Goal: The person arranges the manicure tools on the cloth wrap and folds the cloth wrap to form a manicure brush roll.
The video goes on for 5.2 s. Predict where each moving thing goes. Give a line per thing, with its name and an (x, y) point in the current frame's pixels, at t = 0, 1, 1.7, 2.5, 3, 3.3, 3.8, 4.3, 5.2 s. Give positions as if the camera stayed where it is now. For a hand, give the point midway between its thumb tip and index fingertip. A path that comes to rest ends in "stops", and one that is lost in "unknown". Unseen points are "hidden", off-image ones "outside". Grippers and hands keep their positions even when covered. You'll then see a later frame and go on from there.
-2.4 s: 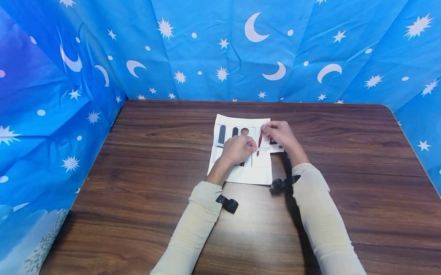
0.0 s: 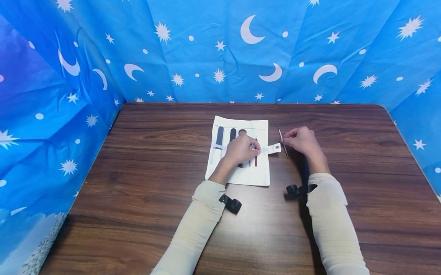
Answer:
silver cuticle pusher: (283, 143) (282, 140) (280, 134) (279, 125) (273, 120) (265, 128) (266, 132) (267, 133) (266, 136)
right hand: (286, 140) (285, 140) (286, 135) (280, 125) (273, 120) (268, 128) (267, 128) (273, 119) (271, 127)

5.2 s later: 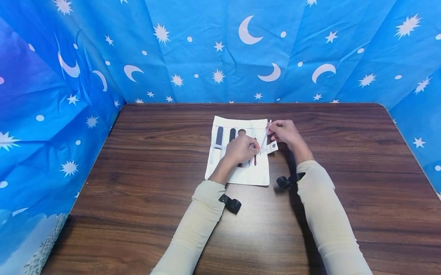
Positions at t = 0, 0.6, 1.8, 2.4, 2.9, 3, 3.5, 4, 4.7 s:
white cloth wrap: (238, 151) (239, 152) (239, 153) (240, 152) (242, 154) (244, 154) (251, 157) (257, 159) (257, 159)
thin dark red manicure tool: (255, 153) (255, 153) (255, 153) (255, 153) (257, 151) (259, 149) (257, 142) stops
silver cuticle pusher: (265, 136) (263, 154) (262, 154) (262, 154) (264, 152) (265, 150) (261, 138) (256, 137) (257, 137)
left hand: (262, 150) (262, 151) (230, 124) (224, 117) (217, 127) (215, 131) (212, 166) (224, 187) (223, 175)
right hand: (270, 127) (266, 143) (282, 151) (269, 186) (279, 183) (284, 178) (294, 144) (289, 131) (291, 132)

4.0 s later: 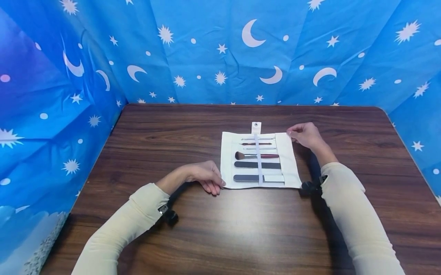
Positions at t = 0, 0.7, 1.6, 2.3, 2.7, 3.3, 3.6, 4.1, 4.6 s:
white cloth wrap: (258, 160) (259, 160) (259, 160) (259, 152) (259, 151) (259, 151) (259, 151) (259, 147) (259, 145)
left hand: (226, 187) (224, 176) (228, 171) (228, 162) (230, 155) (232, 161) (231, 161) (231, 150) (227, 143)
right hand: (290, 133) (292, 134) (294, 181) (297, 167) (296, 157) (293, 165) (294, 165) (292, 155) (299, 148)

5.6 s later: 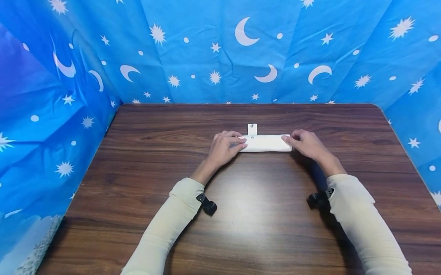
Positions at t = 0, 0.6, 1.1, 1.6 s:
right hand: (290, 140) (264, 123) (258, 125) (257, 135)

